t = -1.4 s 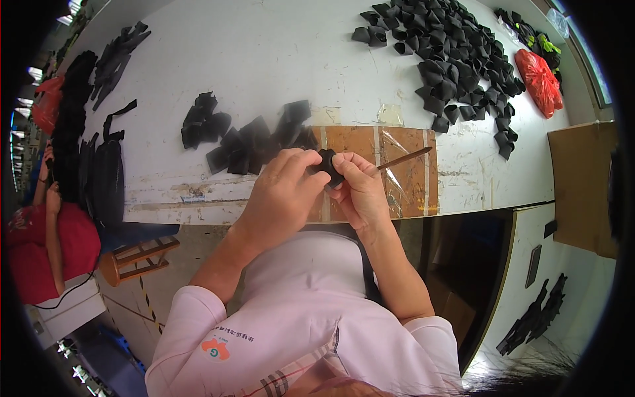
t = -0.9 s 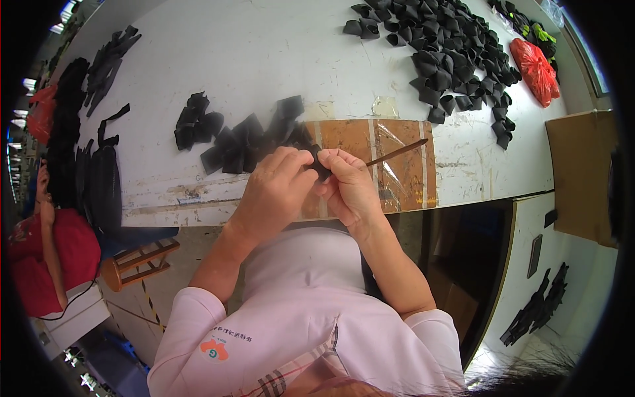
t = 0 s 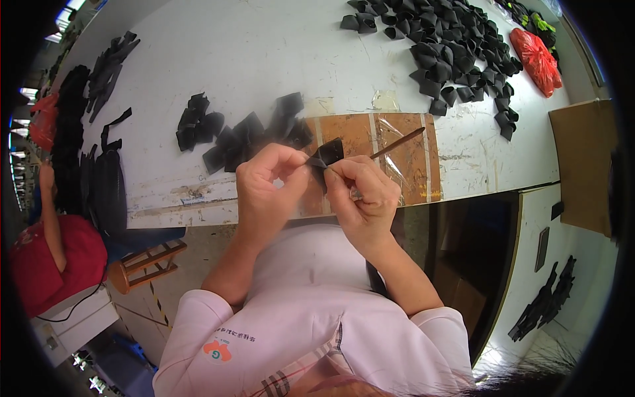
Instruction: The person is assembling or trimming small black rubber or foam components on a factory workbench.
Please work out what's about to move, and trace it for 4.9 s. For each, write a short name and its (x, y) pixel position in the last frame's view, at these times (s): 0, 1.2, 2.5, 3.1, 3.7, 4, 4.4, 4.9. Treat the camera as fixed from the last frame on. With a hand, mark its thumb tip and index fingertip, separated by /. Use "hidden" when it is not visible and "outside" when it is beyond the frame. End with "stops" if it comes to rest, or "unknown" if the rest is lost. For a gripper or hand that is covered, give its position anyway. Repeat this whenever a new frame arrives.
black fabric loop piece: (325, 159) (392, 139) (383, 125) (384, 130) (510, 47) hidden hidden hidden
black fabric loop piece: (289, 104) (289, 104) (289, 104) (289, 104) (287, 96) (286, 93) (348, 164) (347, 171)
left hand: (311, 172)/(308, 170) (375, 123)/(388, 116) (347, 110)/(367, 110) (380, 136)/(383, 136) (284, 95)/(278, 90) (274, 90)/(271, 91) (325, 155)/(327, 150) (333, 169)/(335, 166)
right hand: (331, 178)/(329, 172) (415, 112)/(405, 140) (401, 149)/(410, 140) (401, 148)/(408, 143) (489, 100)/(467, 103) (352, 186)/(350, 189) (350, 152)/(339, 159) (351, 157)/(339, 163)

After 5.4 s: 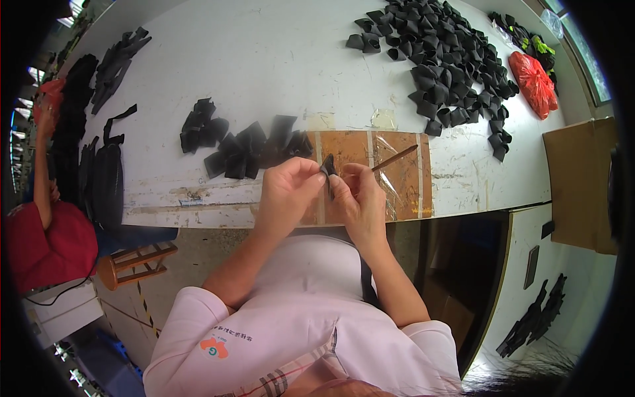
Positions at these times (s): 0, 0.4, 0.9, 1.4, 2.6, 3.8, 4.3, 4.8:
black fabric loop piece: (328, 173) (336, 172) (364, 193) (384, 155) (376, 147) (392, 111) stops
black fabric loop piece: (283, 127) (283, 127) (283, 127) (283, 127) (283, 127) (281, 125) (330, 184) (349, 201)
left hand: (322, 179)/(323, 176) (323, 176)/(322, 170) (345, 182)/(349, 171) (378, 141)/(383, 133) (377, 141)/(387, 131) (278, 119)/(269, 117) (330, 176)/(322, 161) (334, 186)/(341, 184)
right hand: (337, 178)/(339, 176) (338, 186)/(342, 176) (379, 183)/(372, 196) (405, 135)/(391, 158) (391, 164)/(400, 150) (376, 185)/(367, 191) (344, 166)/(338, 165) (358, 173)/(351, 179)

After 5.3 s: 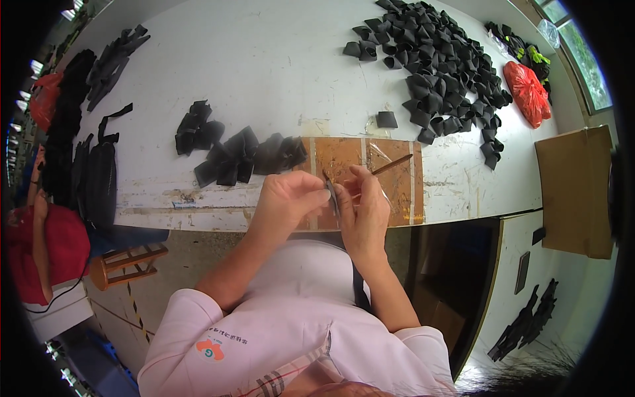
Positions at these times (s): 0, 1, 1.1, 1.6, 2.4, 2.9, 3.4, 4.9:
black fabric loop piece: (331, 194) (367, 198) (390, 179) (401, 166) (383, 161) (383, 160) (381, 162) hidden
left hand: (328, 194)/(327, 192) (353, 180)/(359, 172) (364, 158)/(374, 153) (388, 157)/(399, 141) (365, 151)/(375, 145) (374, 159)/(386, 151) (372, 159)/(383, 153) (302, 152)/(293, 142)
right hand: (341, 186)/(347, 179) (388, 180)/(376, 196) (414, 157)/(398, 178) (407, 162)/(406, 146) (393, 173)/(399, 161) (387, 173)/(392, 156) (386, 173)/(394, 164) (361, 197)/(352, 201)

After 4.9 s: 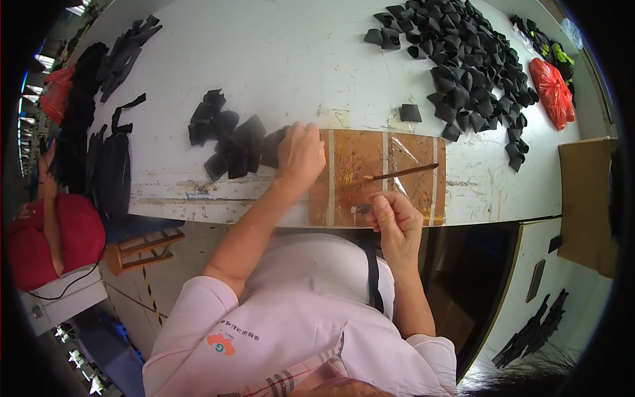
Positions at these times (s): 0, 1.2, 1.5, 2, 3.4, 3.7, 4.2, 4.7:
black fabric loop piece: hidden (332, 149) (334, 149) (333, 151) (394, 157) (371, 140) (455, 131) (511, 187)
left hand: (323, 143)/(314, 134) (308, 138)/(312, 133) (313, 143)/(314, 140) (318, 148)/(317, 145) (423, 167)/(431, 137) (375, 136)/(388, 132) (349, 136)/(353, 130) (321, 162)/(321, 155)
right hand: (383, 196)/(373, 200) (338, 134)/(328, 137) (342, 132)/(330, 137) (325, 153)/(330, 145) (433, 163)/(434, 147) (408, 172)/(424, 159) (481, 147)/(468, 153) (362, 183)/(353, 192)

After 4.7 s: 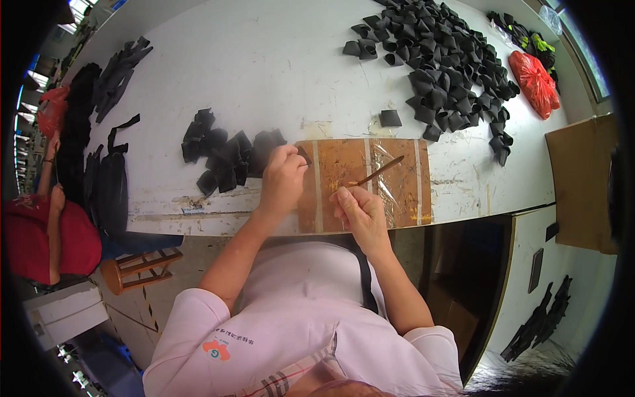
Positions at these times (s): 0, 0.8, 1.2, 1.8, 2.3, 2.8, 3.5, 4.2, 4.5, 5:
black fabric loop piece: (301, 156) (336, 200) (330, 202) (342, 200) (354, 197) (378, 165) (375, 144) (386, 158) (376, 159) (374, 158)
left hand: (304, 173)/(304, 166) (317, 191)/(324, 195) (313, 193)/(318, 193) (320, 195)/(320, 192) (338, 189)/(343, 183) (362, 155)/(378, 136) (341, 127)/(353, 126) (382, 162)/(384, 153) (368, 158)/(373, 153) (371, 163)/(376, 154)
right hand: (343, 188)/(336, 198) (344, 183)/(337, 188) (338, 186)/(331, 190) (325, 199)/(332, 190) (373, 197)/(366, 203) (399, 140)/(390, 160) (381, 165)/(395, 152) (388, 163)/(390, 156) (382, 168)/(387, 161) (386, 173)/(392, 165)

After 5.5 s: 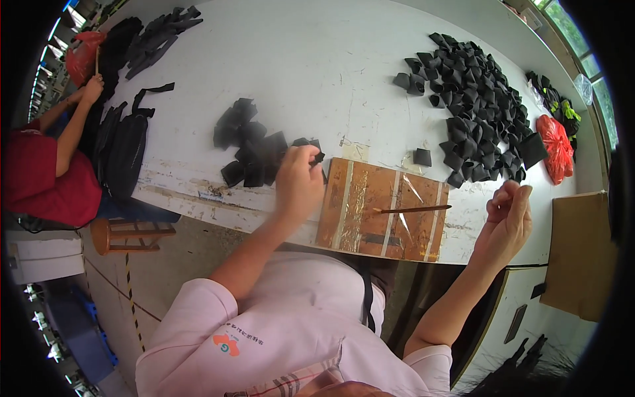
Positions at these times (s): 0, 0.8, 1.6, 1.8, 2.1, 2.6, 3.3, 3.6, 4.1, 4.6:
black fabric loop piece: hidden hidden (352, 203) (353, 202) (363, 220) (414, 227) (430, 214) (423, 195) (426, 195) (419, 203)
left hand: (324, 167)/(319, 156) (301, 164)/(298, 163) (340, 210)/(339, 208) (346, 206)/(346, 203) (350, 221)/(353, 206) (398, 213)/(410, 203) (428, 204)/(436, 198) (406, 177)/(413, 178) (417, 202)/(422, 182) (412, 203)/(416, 196)
right hand: (522, 193)/(501, 196) (349, 223)/(346, 236) (354, 218)/(358, 212) (351, 219)/(359, 210) (372, 218)/(374, 214) (435, 219)/(421, 231) (424, 223)/(442, 202) (427, 212)/(440, 205) (423, 214)/(433, 204) (426, 211)/(431, 208)

